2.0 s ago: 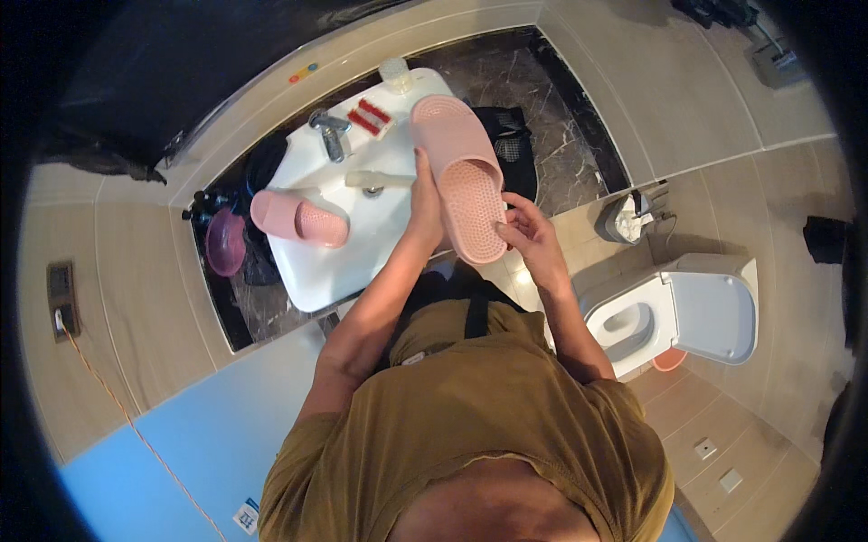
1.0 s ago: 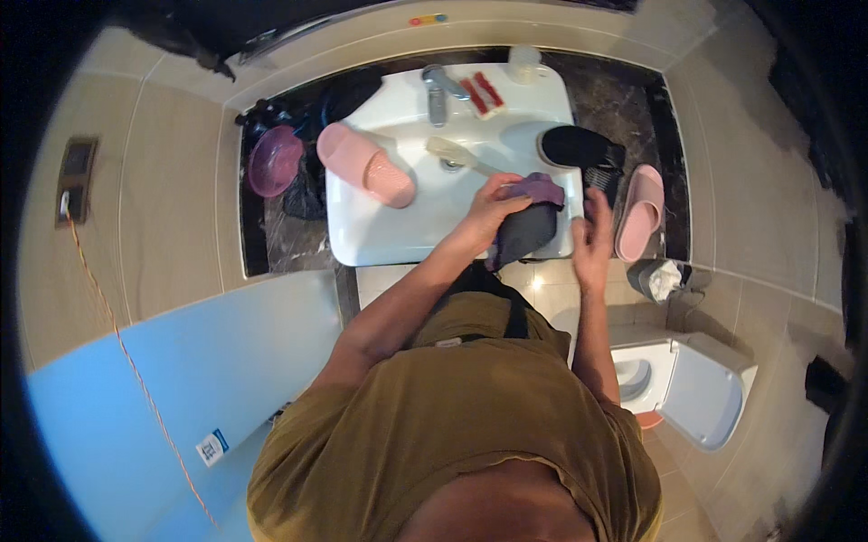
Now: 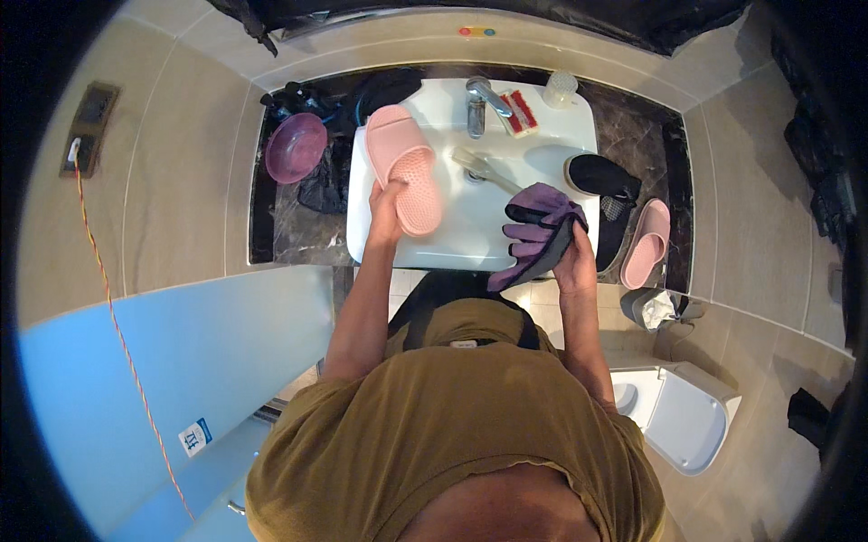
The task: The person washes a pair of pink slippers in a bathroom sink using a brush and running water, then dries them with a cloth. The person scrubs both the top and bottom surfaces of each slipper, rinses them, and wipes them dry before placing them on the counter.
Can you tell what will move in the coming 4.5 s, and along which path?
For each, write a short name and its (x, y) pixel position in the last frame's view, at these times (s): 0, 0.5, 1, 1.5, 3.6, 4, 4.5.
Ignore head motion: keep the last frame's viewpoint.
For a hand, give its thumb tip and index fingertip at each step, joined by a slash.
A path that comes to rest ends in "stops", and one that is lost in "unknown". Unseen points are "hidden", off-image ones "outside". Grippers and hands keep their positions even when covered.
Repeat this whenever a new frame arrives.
pink slipper: (646, 244) (646, 244) (646, 244) (646, 244) (646, 244) (646, 244) (652, 213)
pink slipper: (404, 169) (446, 149) (437, 154) (412, 141) (601, 271) (595, 240) (568, 171)
purple and gray cloth: (540, 233) (473, 158) (465, 196) (460, 207) (523, 246) (525, 272) (522, 231)
left hand: (405, 185)/(400, 167) (459, 203)/(443, 151) (398, 162)/(443, 144) (371, 149)/(411, 125) (589, 286)/(586, 278) (582, 269)/(579, 258) (558, 215)/(554, 208)
right hand: (574, 223)/(561, 204) (491, 207)/(471, 159) (477, 239)/(467, 194) (481, 246)/(469, 214) (609, 277)/(623, 257) (632, 253)/(636, 238) (665, 218)/(661, 219)

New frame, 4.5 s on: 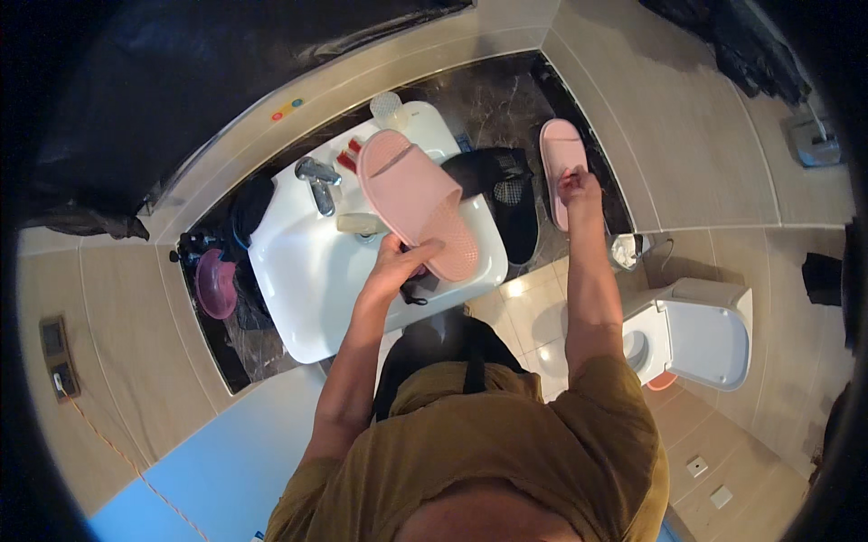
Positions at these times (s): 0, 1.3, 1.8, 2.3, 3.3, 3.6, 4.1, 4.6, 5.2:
pink slipper: (563, 165) (537, 58) stops
pink slipper: (415, 203) (432, 151) (508, 59) (485, 66) stops
purple and gray cloth: (412, 278) (374, 219) (440, 125) (442, 116) (414, 148) (423, 160) (427, 168) (425, 169) (435, 177)
black shoe with yellow sole: (483, 169) (483, 169) (483, 169) (483, 169) (545, 113) (589, 136) (595, 134) (588, 137) (588, 137)
left hand: (439, 243)/(436, 236) (442, 215)/(427, 185) (456, 118)/(447, 89) (454, 120)/(445, 92) (422, 152)/(414, 122) (430, 170)/(423, 138) (433, 180)/(430, 149) (434, 185)/(431, 153) (443, 193)/(441, 162)
right hand: (580, 162)/(575, 166) (488, 163)/(471, 172) (537, 81)/(531, 79) (516, 91)/(512, 93) (566, 133)/(563, 135) (586, 149)/(582, 144) (588, 147)/(582, 146) (516, 207)/(525, 189) (512, 230)/(513, 213)

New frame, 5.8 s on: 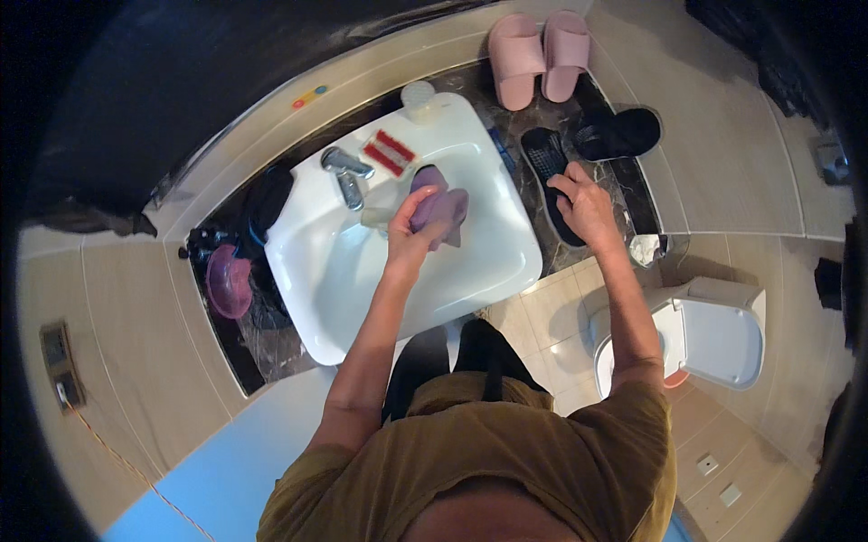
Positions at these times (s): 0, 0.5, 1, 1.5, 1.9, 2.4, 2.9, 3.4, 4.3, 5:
purple and gray cloth: (439, 210) (416, 260) (408, 274) (405, 281) (396, 287) (394, 285) (391, 285) (394, 284) (371, 250) (438, 212)
black shoe with yellow sole: (553, 186) (480, 176) (434, 207) (426, 210) (441, 217) (330, 176) (337, 167) stops
left hand: (445, 226)/(437, 192) (424, 279)/(412, 243) (414, 288)/(398, 255) (407, 293)/(390, 264) (398, 297)/(380, 270) (398, 294)/(380, 266) (394, 292)/(378, 265) (392, 288)/(378, 262) (367, 238)/(343, 215) (413, 182)/(416, 189)
right hand: (565, 199)/(555, 184) (504, 172)/(488, 166) (517, 180)/(484, 154) (472, 201)/(448, 189) (475, 194)/(469, 181) (350, 117)/(360, 125) (338, 124)/(344, 121) (320, 104)/(328, 104) (383, 105)/(386, 106) (616, 136)/(621, 140)

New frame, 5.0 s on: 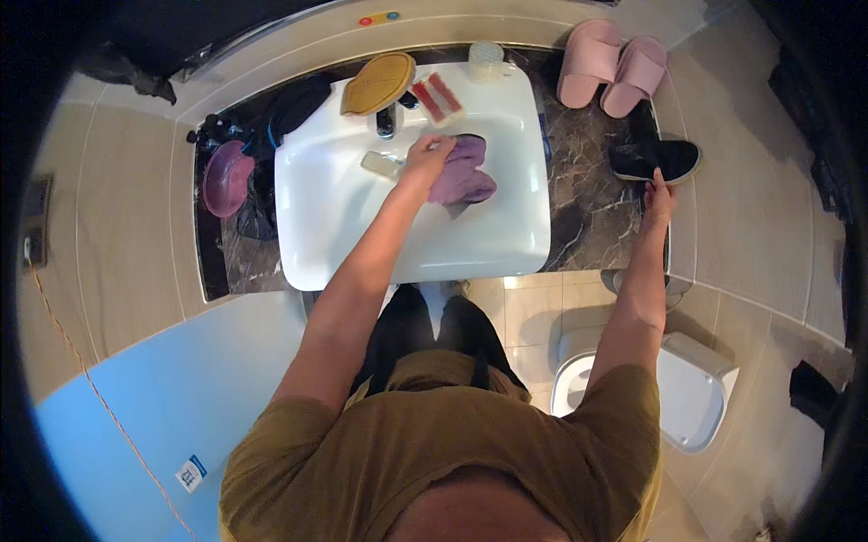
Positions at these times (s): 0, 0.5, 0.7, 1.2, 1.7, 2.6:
purple and gray cloth: (462, 172) (469, 154) (471, 148) (491, 216) (470, 251) (420, 252)
black shoe with yellow sole: (654, 160) (614, 122) (565, 84) (413, 127) (358, 72) (427, 130)
red and white scrub brush: (437, 99) (438, 96) (439, 95) (502, 171) (403, 164) (403, 164)
left hand: (450, 134)/(449, 143) (449, 102)/(455, 117) (458, 102)/(464, 116) (504, 185)/(486, 193) (480, 218)/(476, 219) (407, 224)/(417, 214)
right hand: (656, 170)/(658, 176) (619, 138)/(623, 140) (586, 112)/(593, 107) (511, 138)/(494, 104) (463, 74)/(476, 62) (432, 117)/(445, 85)

